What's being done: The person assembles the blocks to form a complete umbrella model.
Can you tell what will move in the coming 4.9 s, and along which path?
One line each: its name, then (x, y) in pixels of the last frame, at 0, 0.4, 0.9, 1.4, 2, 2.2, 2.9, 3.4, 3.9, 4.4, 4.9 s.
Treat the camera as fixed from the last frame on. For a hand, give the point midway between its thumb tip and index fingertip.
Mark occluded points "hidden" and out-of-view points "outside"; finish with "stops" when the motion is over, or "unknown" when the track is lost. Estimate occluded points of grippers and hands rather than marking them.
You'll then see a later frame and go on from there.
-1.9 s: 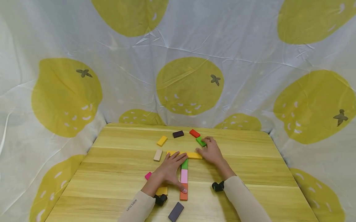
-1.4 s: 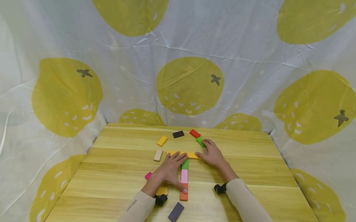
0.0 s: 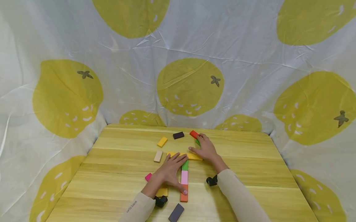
right hand: (190, 142) (188, 142) (187, 143) (188, 144) (188, 144) (188, 144) (190, 144) (189, 144) (193, 144) (194, 145) (194, 147)

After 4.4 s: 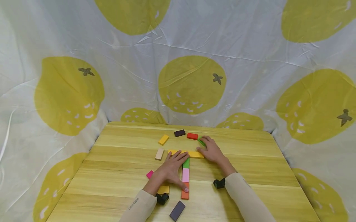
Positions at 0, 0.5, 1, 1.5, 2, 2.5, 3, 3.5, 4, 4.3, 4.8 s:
plain wooden block: (159, 154) (159, 154) (159, 154) (159, 154) (159, 154) (159, 154) (160, 154) (163, 152) (163, 149) stops

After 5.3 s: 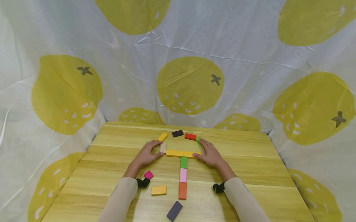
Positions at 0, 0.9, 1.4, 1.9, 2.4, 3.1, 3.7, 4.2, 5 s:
yellow block: (162, 137) (162, 137) (163, 137) (163, 136) (163, 137) (169, 138) stops
left hand: (159, 148) (156, 140) (156, 135) (158, 138) (159, 138) (163, 137) stops

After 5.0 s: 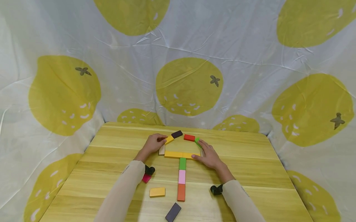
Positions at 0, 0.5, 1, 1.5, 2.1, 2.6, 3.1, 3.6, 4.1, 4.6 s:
left hand: (163, 139) (165, 137) (174, 139) (177, 141) (177, 143) (171, 137) (168, 138) (168, 138) (167, 145) (167, 147)

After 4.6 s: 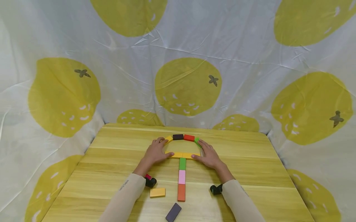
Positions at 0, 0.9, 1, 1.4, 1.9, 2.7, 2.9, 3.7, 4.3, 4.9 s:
left hand: (167, 147) (164, 149) (163, 150) (162, 156) (167, 169) (174, 191) (175, 197) (174, 205) stops

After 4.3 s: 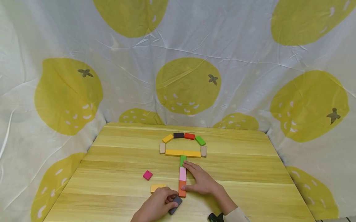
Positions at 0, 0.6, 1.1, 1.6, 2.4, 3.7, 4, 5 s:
yellow block: (157, 187) (157, 187) (157, 187) (157, 187) (159, 188) (160, 198) stops
left hand: (175, 202) (175, 203) (175, 202) (175, 202) (161, 189) (161, 199) stops

